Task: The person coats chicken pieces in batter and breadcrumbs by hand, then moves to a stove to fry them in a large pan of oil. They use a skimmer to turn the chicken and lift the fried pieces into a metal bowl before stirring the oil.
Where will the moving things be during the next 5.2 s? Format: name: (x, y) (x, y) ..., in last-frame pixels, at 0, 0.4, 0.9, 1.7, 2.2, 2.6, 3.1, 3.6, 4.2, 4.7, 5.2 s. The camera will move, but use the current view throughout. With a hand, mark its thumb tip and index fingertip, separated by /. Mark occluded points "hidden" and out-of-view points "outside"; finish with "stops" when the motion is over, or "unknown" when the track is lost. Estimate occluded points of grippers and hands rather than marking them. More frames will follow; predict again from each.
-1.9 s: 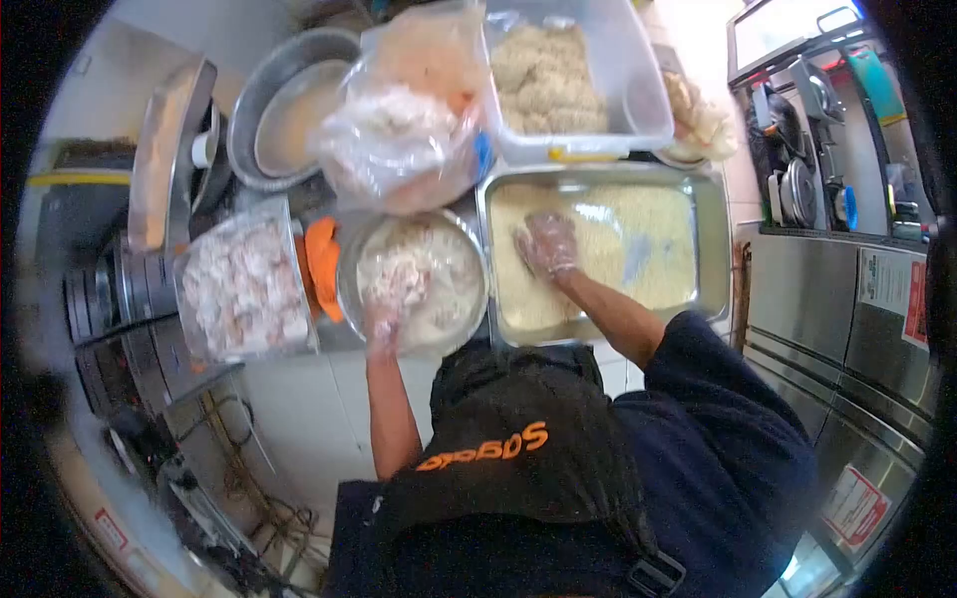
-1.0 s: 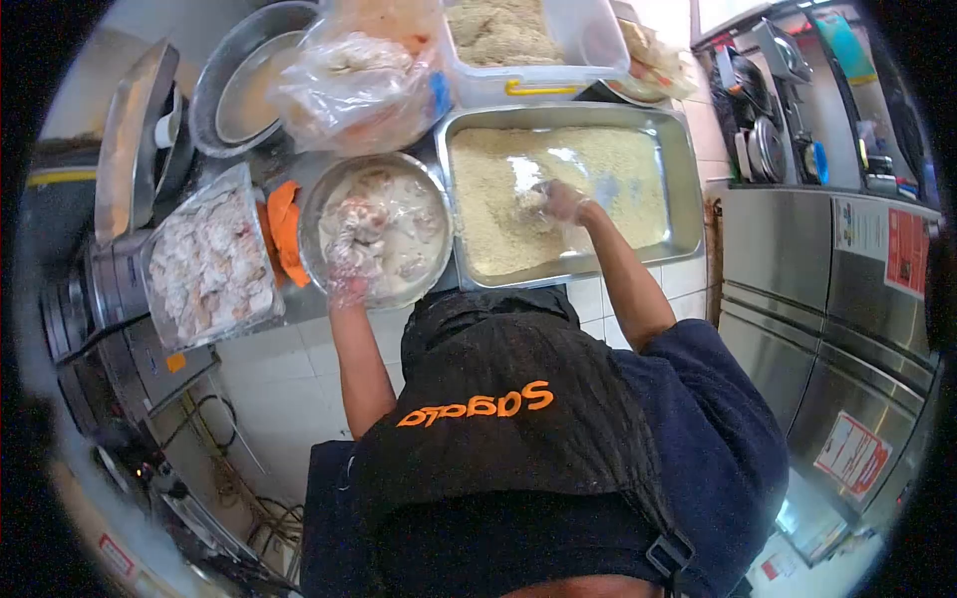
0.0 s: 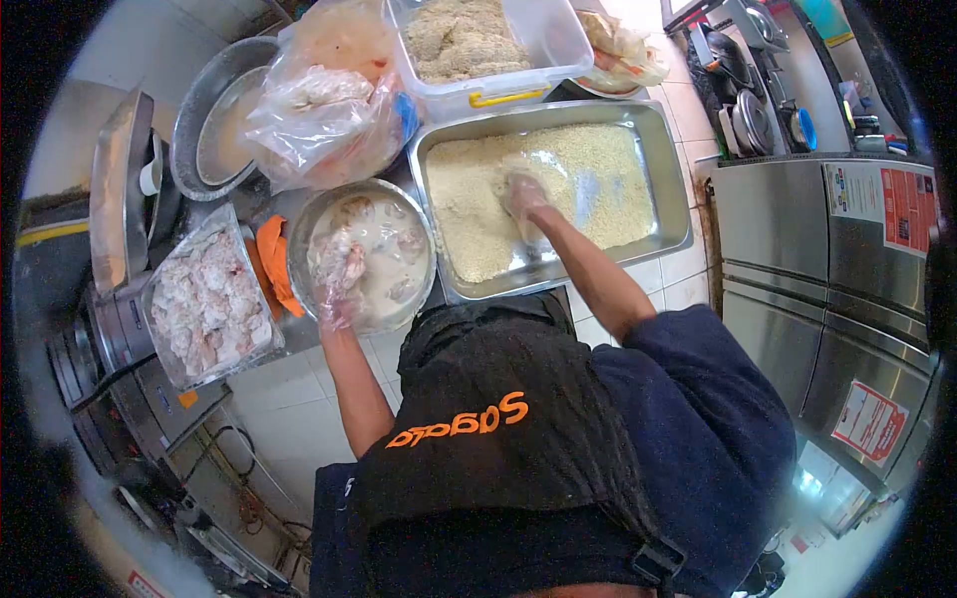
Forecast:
chicken piece: (508, 185) (511, 169) (521, 170) hidden hidden hidden hidden hidden hidden hidden hidden
chicken piece: (341, 260) (345, 253) (354, 256) (346, 259) (488, 188) (496, 212) hidden hidden (506, 209) (508, 181) hidden
left hand: (344, 251)/(342, 243) (346, 254)/(344, 236) (346, 251)/(353, 238) (353, 256)/(357, 250) (509, 192)/(514, 188) (373, 251)/(364, 242) (370, 267)/(360, 264) (358, 278)/(353, 276) (335, 253)/(333, 243) (350, 255)/(340, 239) (337, 249)/(334, 236)
right hand: (496, 187)/(506, 179) (501, 148)/(507, 144) (528, 185)/(522, 158) (466, 203)/(461, 198) (567, 174)/(568, 170) (489, 147)/(490, 140) (468, 194)/(477, 184) (465, 190)/(476, 188) (499, 227)/(503, 201) (519, 238)/(532, 225) (491, 180)/(491, 172)

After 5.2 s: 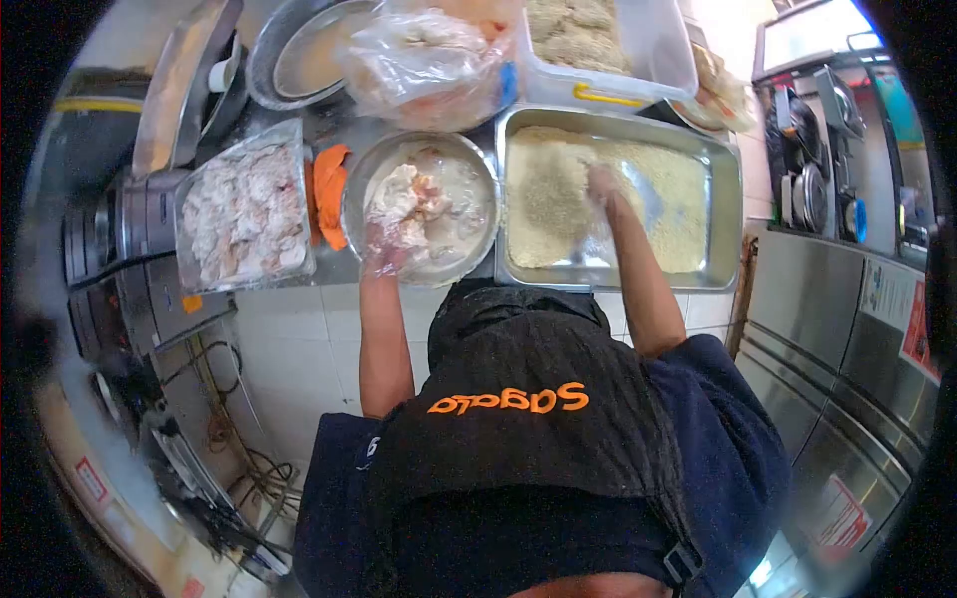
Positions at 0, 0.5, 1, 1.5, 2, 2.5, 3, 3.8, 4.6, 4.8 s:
chicken piece: hidden hidden hidden (580, 202) (586, 194) (583, 195) (582, 188) (651, 39) hidden hidden
chicken piece: (407, 197) (411, 196) (415, 205) (405, 203) (410, 203) (405, 201) (421, 198) (416, 220) (510, 169) (550, 197)
left hand: (408, 189)/(406, 177) (408, 193)/(407, 184) (411, 201)/(410, 191) (411, 202)/(417, 189) (416, 217)/(415, 187) (397, 191)/(407, 184) (419, 203)/(423, 186) (430, 230)/(430, 216) (505, 185)/(508, 163) (521, 200)/(525, 187)
right hand: (568, 173)/(569, 165) (549, 187)/(559, 183) (563, 189)/(575, 179) (575, 220)/(580, 207) (577, 238)/(584, 234) (572, 194)/(581, 183) (581, 175)/(594, 168) (682, 63)/(685, 52) (626, 188)/(625, 187) (638, 185)/(638, 182)

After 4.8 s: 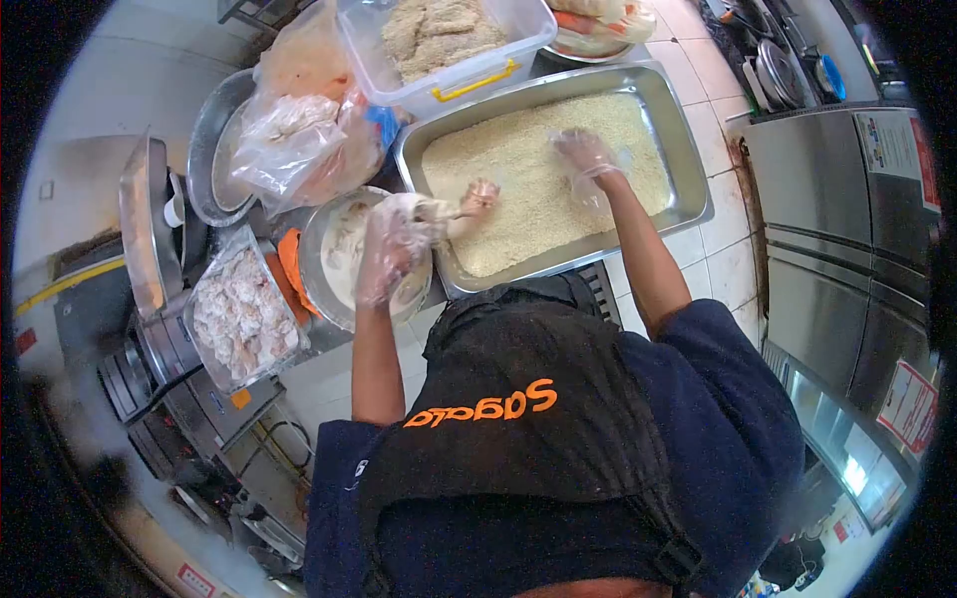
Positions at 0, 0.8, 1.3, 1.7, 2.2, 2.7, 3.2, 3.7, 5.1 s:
chicken piece: (461, 206) hidden hidden hidden hidden (491, 211) (489, 176) (484, 186) hidden
chicken piece: hidden hidden (375, 265) (370, 262) (368, 260) (363, 252) (371, 259) (369, 266) (390, 225)
left hand: (417, 231)/(418, 216) (401, 267)/(403, 251) (363, 265)/(363, 252) (348, 262)/(356, 253) (353, 269)/(360, 254) (346, 261)/(350, 250) (351, 274)/(348, 260) (356, 278)/(354, 263) (361, 273)/(352, 258)
right hand: (556, 148)/(559, 144) (476, 216)/(485, 214) (443, 199)/(449, 184) (464, 194)/(471, 185) (452, 217)/(461, 183) (475, 225)/(490, 200) (510, 233)/(520, 220) (465, 170)/(470, 176) (447, 210)/(439, 188)

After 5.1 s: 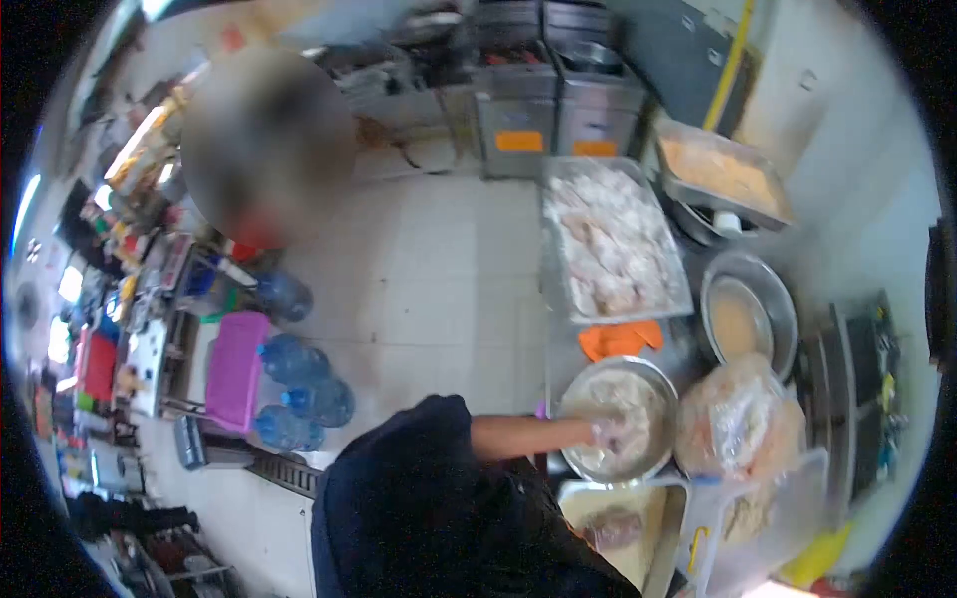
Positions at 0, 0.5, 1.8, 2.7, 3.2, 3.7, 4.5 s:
chicken piece: (622, 431) (634, 431) (641, 427) (663, 483) (633, 549) stops
left hand: (624, 433)/(635, 424) (634, 442)/(646, 436) (643, 431)/(649, 427) (653, 485)/(660, 485) (633, 477)/(638, 480) (579, 432)/(580, 425) (629, 449)/(636, 448)
right hand: (623, 499)/(643, 502) (612, 544)/(625, 540) (621, 539)/(630, 540) (601, 516)/(602, 513) (640, 557)/(641, 559) (629, 539)/(627, 543) (636, 521)/(634, 532)

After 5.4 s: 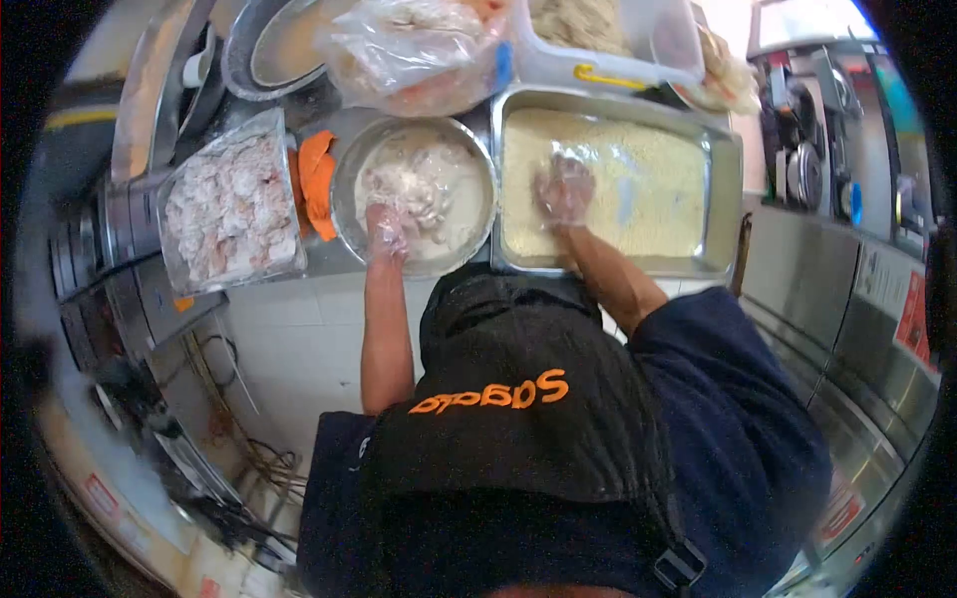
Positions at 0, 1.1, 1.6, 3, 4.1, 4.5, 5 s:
chicken piece: (591, 188) (591, 188) hidden (588, 206) (580, 158) (604, 179) (705, 30)
chicken piece: (407, 194) (405, 194) (402, 198) (402, 197) (399, 220) (390, 199) (375, 208)
left hand: (388, 216)/(395, 201) (393, 184)/(413, 177) (410, 226)/(406, 198) (403, 198)/(409, 186) (402, 209)/(402, 196) (410, 214)/(412, 203) (398, 226)/(399, 211)
right hand: (539, 169)/(559, 150) (534, 214)/(529, 199) (556, 148)/(568, 145) (576, 219)/(580, 195) (575, 157)/(584, 152) (590, 192)/(597, 165) (688, 37)/(690, 14)

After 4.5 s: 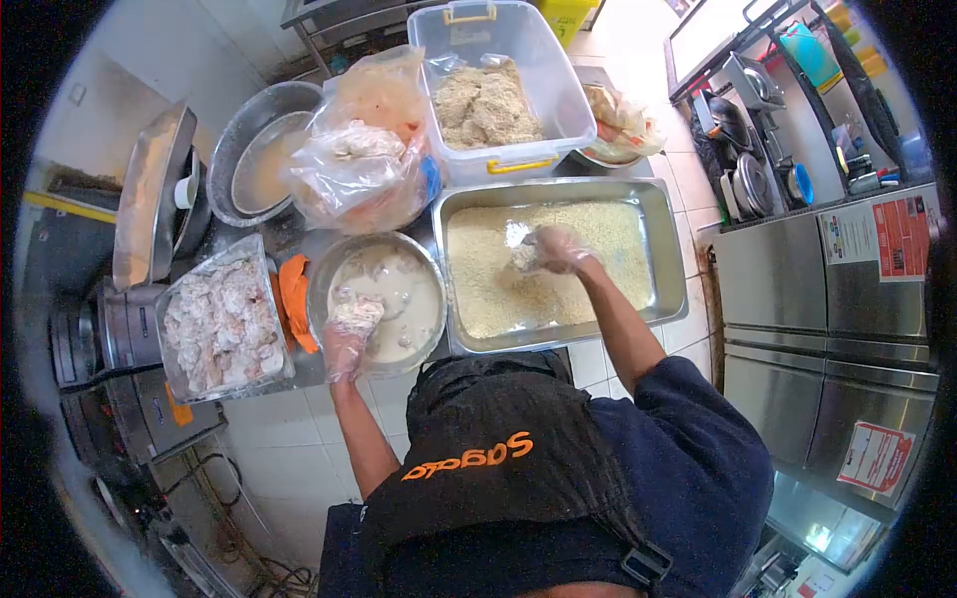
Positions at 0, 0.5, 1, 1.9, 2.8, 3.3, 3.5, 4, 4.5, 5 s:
chicken piece: (526, 254) (554, 95) hidden hidden hidden hidden hidden hidden hidden hidden
chicken piece: (359, 309) (346, 318) (389, 293) (513, 253) hidden hidden hidden (524, 250) (518, 256) (517, 260)
chicken piece: hidden hidden hidden hidden (361, 295) (381, 301) (388, 302) (391, 298) (390, 298) (377, 295)
left hand: (372, 316)/(373, 307) (361, 326)/(361, 314) (416, 298)/(421, 284) (391, 316)/(375, 318) (354, 296)/(363, 287) (369, 301)/(376, 293) (395, 309)/(389, 299) (383, 296)/(390, 287) (384, 306)/(384, 288) (376, 294)/(372, 281)
right hand: (523, 270)/(526, 245) (549, 106)/(549, 85) (501, 266)/(493, 264) (468, 294)/(468, 305) (483, 257)/(495, 237) (499, 241)/(507, 229) (490, 254)/(502, 227) (519, 263)/(519, 251) (522, 309)/(519, 298) (498, 276)/(511, 266)

